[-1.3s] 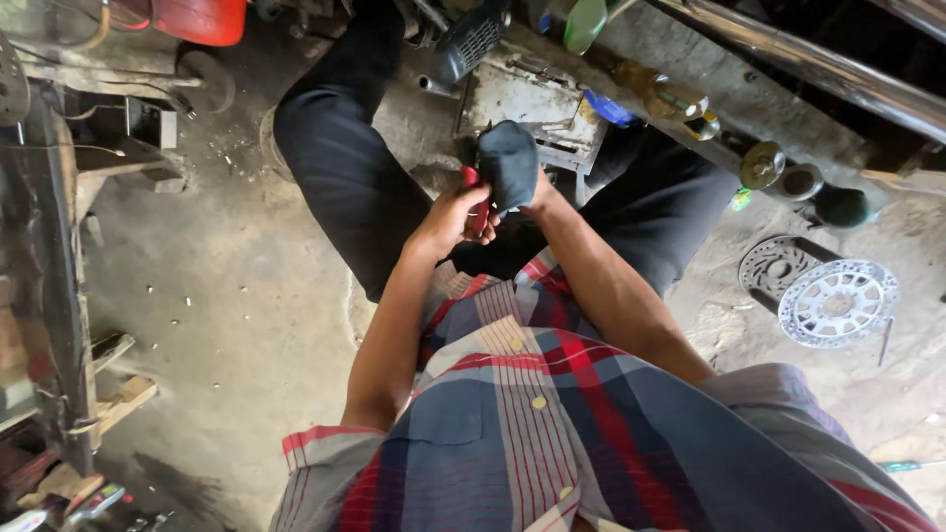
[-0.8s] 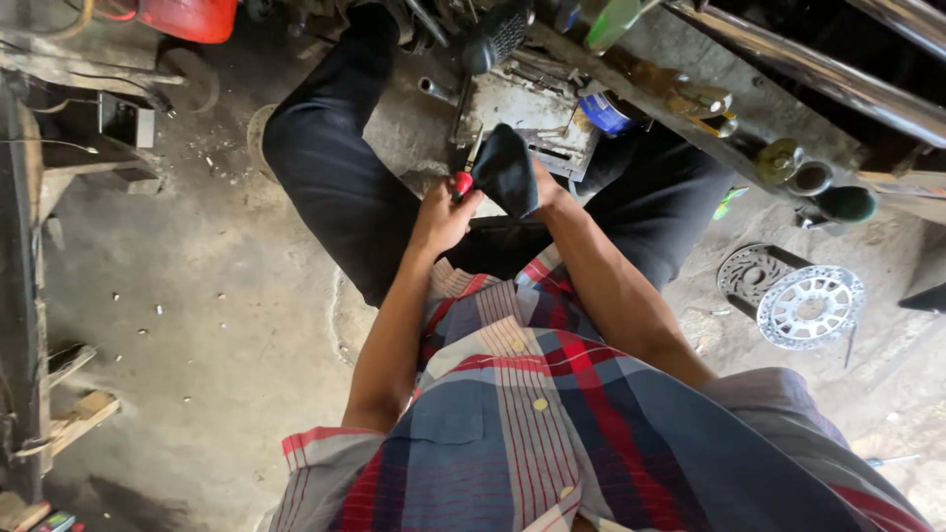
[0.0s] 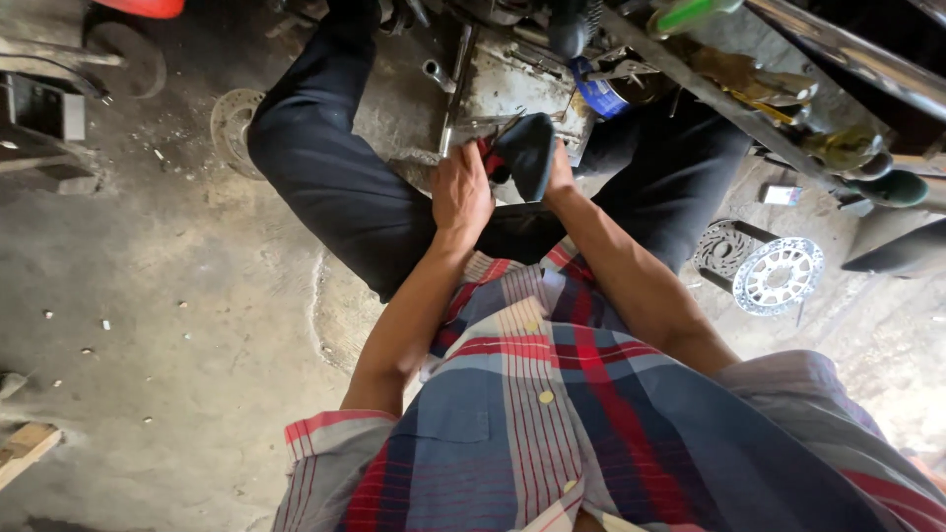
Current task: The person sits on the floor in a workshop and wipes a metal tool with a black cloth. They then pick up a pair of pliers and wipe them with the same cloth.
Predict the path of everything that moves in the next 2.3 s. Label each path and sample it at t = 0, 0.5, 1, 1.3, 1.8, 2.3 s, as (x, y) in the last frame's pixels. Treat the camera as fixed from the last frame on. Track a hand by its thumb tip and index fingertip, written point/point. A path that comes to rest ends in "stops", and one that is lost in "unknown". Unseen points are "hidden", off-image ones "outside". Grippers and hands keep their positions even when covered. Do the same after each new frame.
red-handled pliers: (491, 146) (498, 140) (497, 142) (498, 142) (506, 138) (511, 140)
black cloth: (528, 154) (536, 153) (534, 153) (536, 151) (535, 150) (549, 154)
left hand: (477, 172)/(472, 149) (483, 162)/(478, 136) (485, 157)/(482, 143) (487, 160)/(484, 142) (493, 164)/(493, 143) (503, 172)/(489, 137)
right hand: (525, 139)/(514, 138) (524, 138)/(516, 131) (537, 130)/(520, 124) (527, 134)/(515, 131) (527, 137)/(519, 127) (545, 131)/(535, 126)

